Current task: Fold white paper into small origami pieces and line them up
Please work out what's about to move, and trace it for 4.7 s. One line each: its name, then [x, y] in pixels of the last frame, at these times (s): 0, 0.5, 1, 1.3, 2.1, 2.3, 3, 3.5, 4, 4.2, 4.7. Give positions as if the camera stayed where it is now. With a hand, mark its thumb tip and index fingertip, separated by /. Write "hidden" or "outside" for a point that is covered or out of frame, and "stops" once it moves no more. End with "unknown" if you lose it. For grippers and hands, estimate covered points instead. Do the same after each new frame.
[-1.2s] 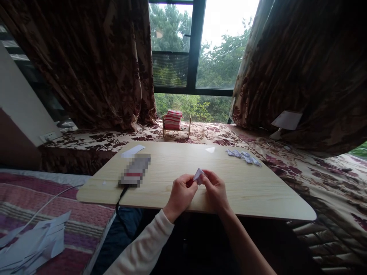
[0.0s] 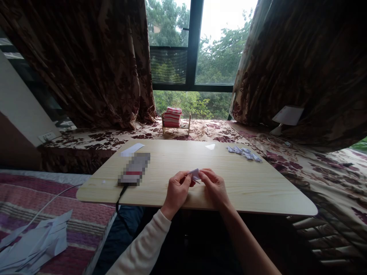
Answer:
creased white origami paper: [195, 176] [195, 176] [197, 180] [196, 178] [194, 177] [191, 175] [198, 176] [195, 180] stops
left hand: [194, 174]/[196, 174] [193, 174]/[196, 176] [195, 176]/[199, 179] [194, 175]/[198, 178] [190, 172]/[192, 178] [188, 170]/[190, 176] [197, 177]/[194, 190] [193, 174]/[193, 178] stops

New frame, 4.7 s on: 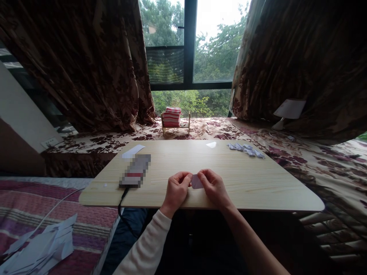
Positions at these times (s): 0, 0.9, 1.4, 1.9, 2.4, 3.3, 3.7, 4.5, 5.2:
creased white origami paper: [197, 182] [196, 177] [197, 183] [191, 171] [195, 169] [193, 170] [193, 168] [194, 169] [191, 171]
left hand: [193, 174]/[193, 179] [196, 176]/[196, 183] [201, 181]/[200, 188] [191, 170]/[193, 176] [195, 175]/[196, 175] [193, 176]/[193, 182] [194, 175]/[193, 181] [191, 179]/[193, 180] [187, 171]/[190, 176]

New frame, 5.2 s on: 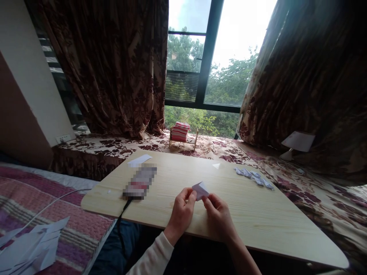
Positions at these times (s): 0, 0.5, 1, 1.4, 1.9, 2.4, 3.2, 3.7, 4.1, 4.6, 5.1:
creased white origami paper: [200, 191] [202, 195] [202, 200] [204, 202] [202, 200] [204, 198] [206, 204] [203, 202] stops
left hand: [196, 191]/[199, 196] [200, 197]/[201, 201] [200, 195]/[201, 199] [203, 198]/[203, 205] [199, 194]/[199, 199] [201, 193]/[201, 196] [205, 197]/[203, 204] [203, 193]/[202, 199] stops
right hand: [203, 195]/[201, 201] [208, 192]/[203, 197] [204, 194]/[200, 199] [204, 194]/[201, 199] [206, 193]/[204, 202] [211, 190]/[208, 202] [213, 190]/[208, 195] [207, 195]/[206, 204] [205, 195]/[204, 204] [204, 194]/[205, 204] [206, 193]/[204, 198]

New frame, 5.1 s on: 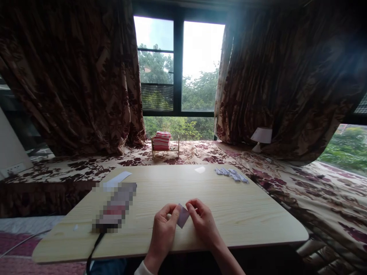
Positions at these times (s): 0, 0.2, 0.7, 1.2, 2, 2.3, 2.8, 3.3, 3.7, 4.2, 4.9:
creased white origami paper: [183, 216] [182, 218] [186, 218] [188, 216] [188, 218] [186, 215] [181, 223] [174, 215] [185, 210] [184, 205] [185, 209]
left hand: [181, 207]/[183, 211] [182, 208]/[183, 213] [183, 210]/[184, 217] [183, 209]/[185, 216] [185, 211]/[183, 218] [184, 210]/[182, 215] [181, 207]/[181, 212] [171, 202]/[171, 205] [180, 208]/[183, 212] [182, 210]/[184, 216] [184, 211]/[186, 219]
right hand: [185, 204]/[184, 210] [185, 205]/[184, 211] [185, 206]/[185, 213] [189, 201]/[187, 211] [188, 204]/[187, 214] [190, 201]/[186, 207] [180, 210]/[181, 220] [182, 208]/[180, 213] [190, 204]/[190, 212] [187, 207]/[186, 212] [193, 202]/[190, 207]

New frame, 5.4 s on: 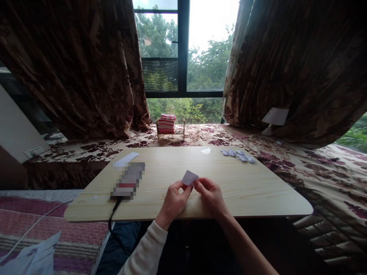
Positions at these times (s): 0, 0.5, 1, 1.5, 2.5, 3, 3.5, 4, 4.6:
creased white origami paper: [190, 179] [195, 177] [193, 183] [194, 184] [187, 187] [183, 179] [183, 181] [182, 179] [178, 182]
left hand: [194, 185]/[196, 188] [193, 186]/[192, 188] [191, 188]/[192, 191] [188, 187]/[188, 176] [183, 182]/[188, 185] [182, 173]/[182, 182] [182, 174]/[181, 183] [181, 175]/[181, 182] [177, 175]/[177, 181]
right hand: [195, 181]/[193, 184] [199, 178]/[198, 185] [195, 183]/[195, 177] [197, 179]/[195, 182] [190, 186]/[187, 182] [194, 184]/[196, 180] [185, 191]/[182, 192] [184, 190]/[177, 187] [184, 195]/[181, 199]

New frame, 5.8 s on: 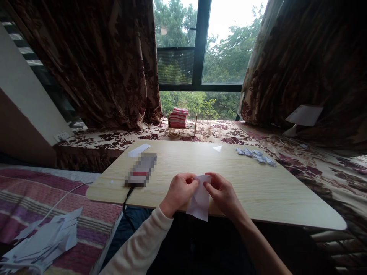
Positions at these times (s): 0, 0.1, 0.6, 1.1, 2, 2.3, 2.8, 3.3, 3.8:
creased white origami paper: [200, 197] [202, 198] [203, 199] [207, 200] [208, 203] [208, 204] [208, 202] [211, 199] [208, 201]
left hand: [199, 181]/[200, 186] [198, 181]/[197, 188] [195, 188]/[195, 189] [197, 190]/[197, 191] [200, 195]/[203, 195] [200, 198]/[203, 196] [199, 199]/[203, 196] [205, 197]/[201, 198] [200, 191]/[199, 196]
right hand: [204, 183]/[203, 176] [204, 185]/[204, 175] [207, 189]/[208, 180] [203, 185]/[200, 185] [206, 185]/[200, 186] [207, 186]/[200, 187] [204, 187]/[201, 190] [212, 184]/[209, 181] [207, 191]/[207, 191]

